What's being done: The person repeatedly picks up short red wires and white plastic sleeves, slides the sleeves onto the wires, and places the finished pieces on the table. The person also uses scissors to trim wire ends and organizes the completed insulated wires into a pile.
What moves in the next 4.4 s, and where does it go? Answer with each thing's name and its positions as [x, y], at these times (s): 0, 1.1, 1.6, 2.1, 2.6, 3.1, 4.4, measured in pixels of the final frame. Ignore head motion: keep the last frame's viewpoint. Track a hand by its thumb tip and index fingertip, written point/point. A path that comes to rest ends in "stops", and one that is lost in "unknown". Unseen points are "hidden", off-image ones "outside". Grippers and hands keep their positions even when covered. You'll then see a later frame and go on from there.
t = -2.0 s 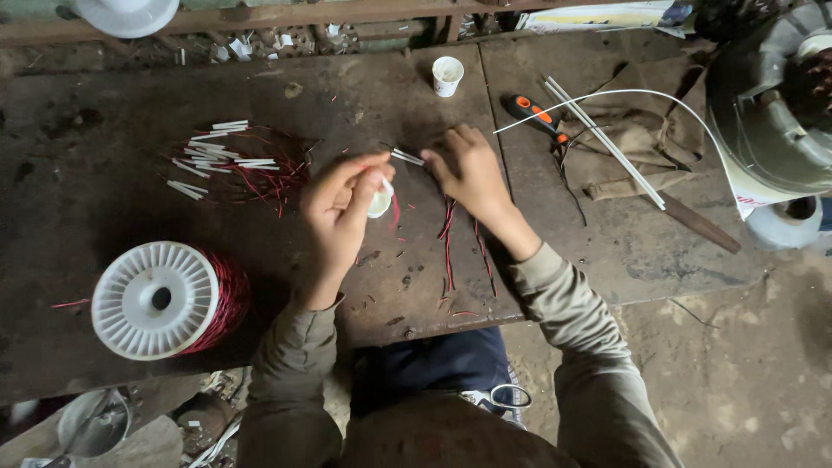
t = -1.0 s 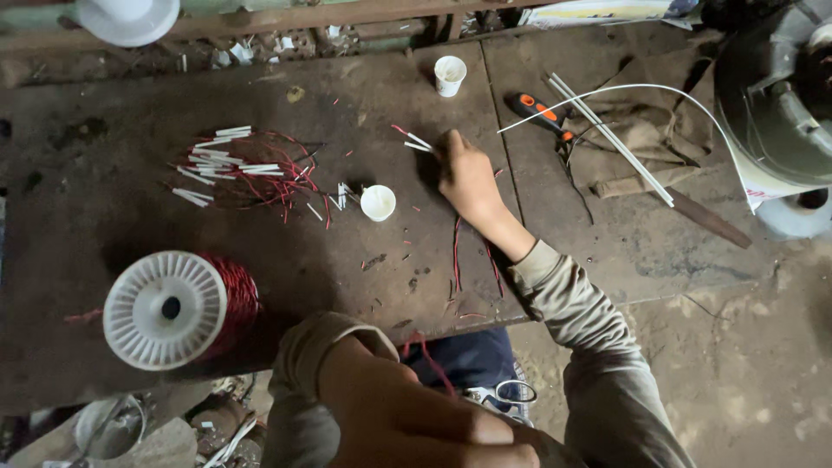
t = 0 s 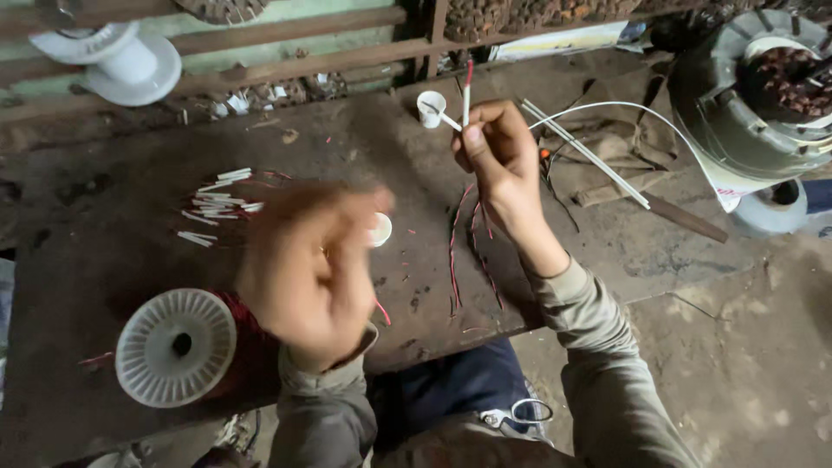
red and black wire with two white sleeves: [467, 133] [510, 422] [513, 400] [511, 399] [511, 396] [465, 221] [521, 421]
short red wire: [382, 311] [447, 362] [424, 341] [435, 332] [440, 338] [392, 272] [457, 367]
left hand: [364, 210]/[371, 201] [389, 466]/outside [401, 452]/[429, 455] [394, 445]/[441, 463] [427, 464]/[459, 459] [463, 311]/[459, 272] outside
right hand: [472, 129]/[470, 127] [520, 429]/[550, 418] [519, 411]/[552, 402] [504, 385]/[547, 396] [480, 376]/[535, 388] [471, 213]/[488, 197] [530, 420]/[546, 405]

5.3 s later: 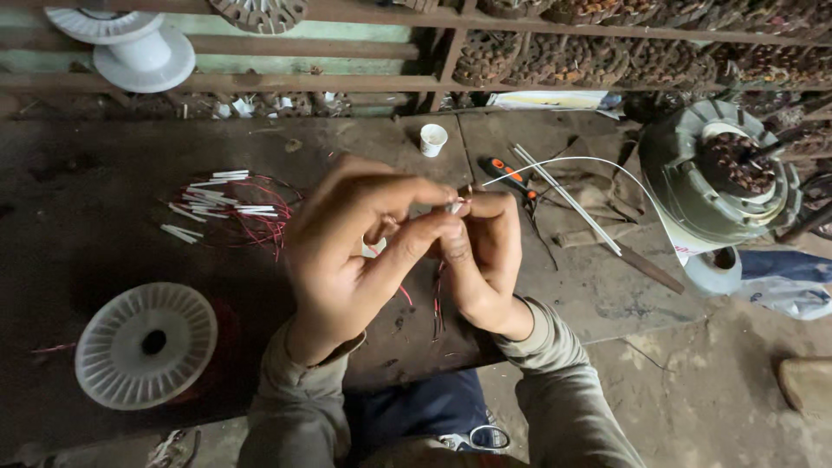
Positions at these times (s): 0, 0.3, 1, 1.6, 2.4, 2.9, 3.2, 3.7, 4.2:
red and black wire with two white sleeves: [462, 208] [450, 218] [455, 248] [469, 263] [476, 244] [479, 245] [480, 247] [472, 246] [513, 219]
short red wire: [400, 289] [405, 279] [414, 296] [416, 300] [427, 276] [434, 262] [443, 251] hidden hidden
left hand: [449, 214]/[432, 197] [433, 211]/[421, 196] [458, 230]/[455, 216] [460, 236]/[461, 223] [452, 224]/[446, 217] [463, 244]/[471, 218] [460, 250]/[464, 226] [459, 225]/[464, 208] [478, 220]/[480, 216]
right hand: [451, 234]/[459, 218] [452, 233]/[458, 220] [465, 242]/[484, 228] [481, 243]/[472, 232] [475, 228]/[480, 218] [474, 244]/[475, 238] [463, 241]/[456, 208] [469, 227]/[474, 225] [500, 223]/[509, 221]

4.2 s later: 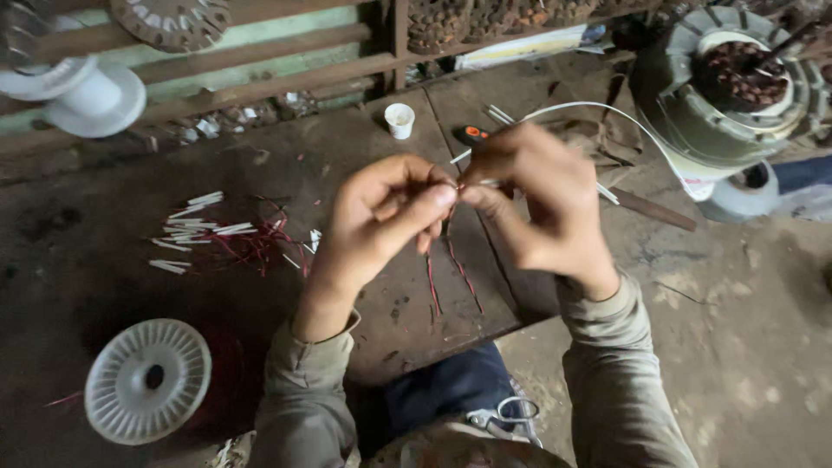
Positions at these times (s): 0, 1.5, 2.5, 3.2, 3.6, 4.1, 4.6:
red and black wire with two white sleeves: [484, 186] [587, 345] [606, 356] [566, 375] [623, 349] [596, 399] [613, 334]
left hand: [448, 194]/[452, 190] [585, 377]/[585, 367] [562, 400]/[561, 388] [553, 403]/[550, 400] [541, 387]/[544, 401] [560, 425]/[568, 406] [529, 371]/[528, 392]
right hand: [470, 193]/[477, 189] [603, 378]/[611, 372] [583, 417]/[576, 411] [571, 407]/[570, 396] [578, 407]/[574, 401] [571, 402]/[567, 399] [561, 392]/[566, 388]

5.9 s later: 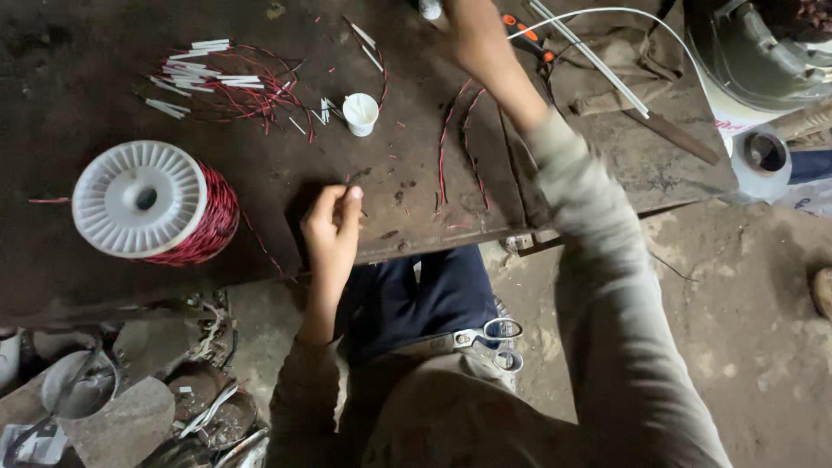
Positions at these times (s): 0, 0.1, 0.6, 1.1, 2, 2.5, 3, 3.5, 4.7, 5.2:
twisted red and black wire: [467, 146] [467, 146] [489, 118] [464, 137] [436, 119] [443, 120] [439, 99] [386, 83] [392, 82] [442, 38]
left hand: [359, 191]/[356, 196] [350, 169]/[347, 171] [375, 104]/[368, 93] [468, 130]/[476, 124] [435, 103]/[436, 97] [429, 106]/[434, 108] [320, 65]/[328, 48] [372, 88]/[376, 83] [276, 26]/[285, 24] [353, 93]/[343, 78]
right hand: [436, 39]/[463, 39] [457, 78]/[473, 75] [493, 140]/[497, 125] [487, 162]/[489, 154] [446, 112]/[446, 113] [447, 122]/[443, 126] [443, 104]/[439, 112] [385, 98]/[383, 102] [402, 90]/[402, 107] [446, 43]/[444, 56]

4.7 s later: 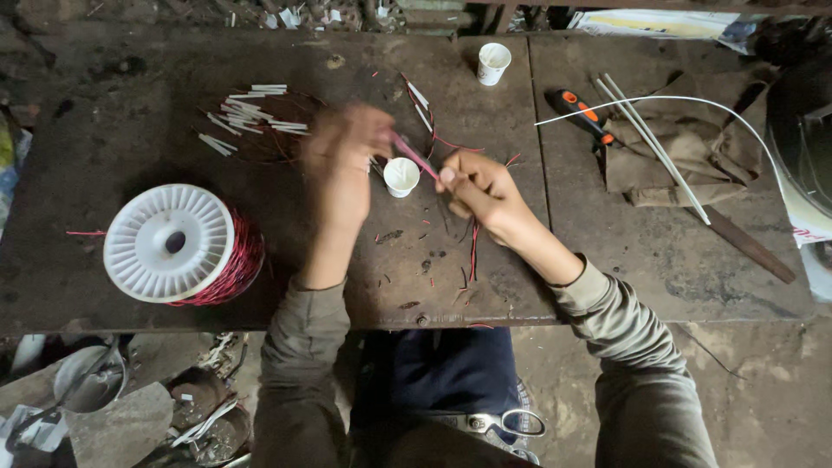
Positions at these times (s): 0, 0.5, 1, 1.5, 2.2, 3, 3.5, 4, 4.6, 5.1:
twisted red and black wire: [439, 179] [494, 137] [473, 142] [464, 146] [453, 149] [450, 150] [445, 160] [457, 157] [445, 168] [444, 169]
white paper cup: [402, 177] [402, 177] [397, 182] [413, 166] [409, 136] stops
white plastic sleeve: hidden hidden [399, 166] [407, 151] [392, 115] [386, 131] [408, 145] [436, 152] [424, 166] [423, 168]
left hand: [334, 107]/[342, 104] [399, 168]/[391, 153] [395, 164]/[390, 161] [396, 152]/[391, 148] [389, 133]/[403, 126] [394, 137]/[392, 129] [417, 153]/[416, 146] [381, 155]/[370, 149] [382, 166]/[374, 164] [356, 162]/[360, 154]
right hand: [449, 172]/[447, 187] [500, 130]/[496, 140] [479, 134]/[477, 145] [469, 142]/[471, 151] [456, 150]/[459, 155] [454, 154]/[462, 157] [447, 161]/[454, 156] [458, 149]/[459, 149] [446, 160]/[448, 166] [444, 162]/[449, 168]

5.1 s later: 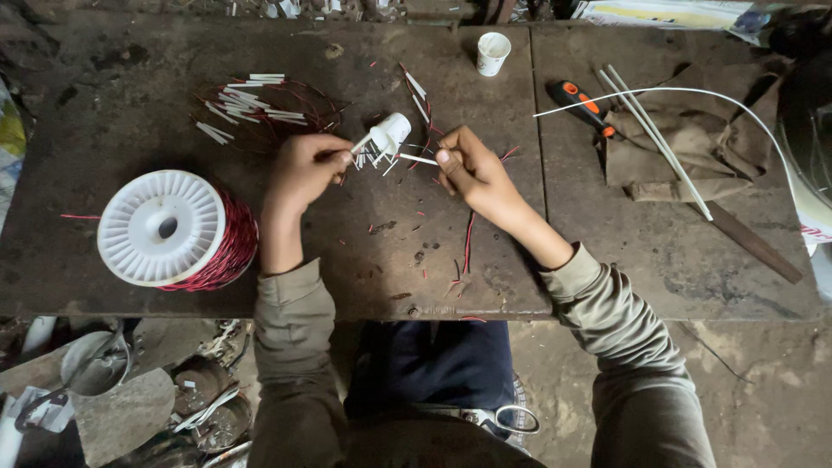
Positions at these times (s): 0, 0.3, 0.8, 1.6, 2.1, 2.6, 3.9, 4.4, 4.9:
twisted red and black wire: [439, 160] [439, 159] [446, 152] [446, 152] [439, 157] [443, 161] [431, 165] [429, 168] [456, 166]
white plastic sleeve: [419, 159] [417, 158] [424, 149] [424, 149] [419, 155] hidden [412, 179] [411, 181] [436, 178]
white plastic sleeve: [360, 144] [373, 109] [381, 120] [380, 119] [382, 123] [418, 154] [386, 113] [391, 117] [435, 153]
left hand: [353, 152]/[357, 143] [382, 130]/[387, 121] [391, 133]/[398, 120] [391, 131]/[396, 119] [395, 133]/[399, 128] [433, 173]/[435, 160] [386, 129]/[396, 118] [392, 131]/[403, 118] [428, 161]/[440, 151]
right hand: [439, 153]/[445, 159] [441, 151]/[444, 156] [448, 146]/[449, 149] [449, 145]/[451, 149] [442, 153]/[451, 154] [443, 152]/[443, 150] [431, 166]/[435, 166] [427, 168]/[434, 168] [457, 135]/[452, 141]

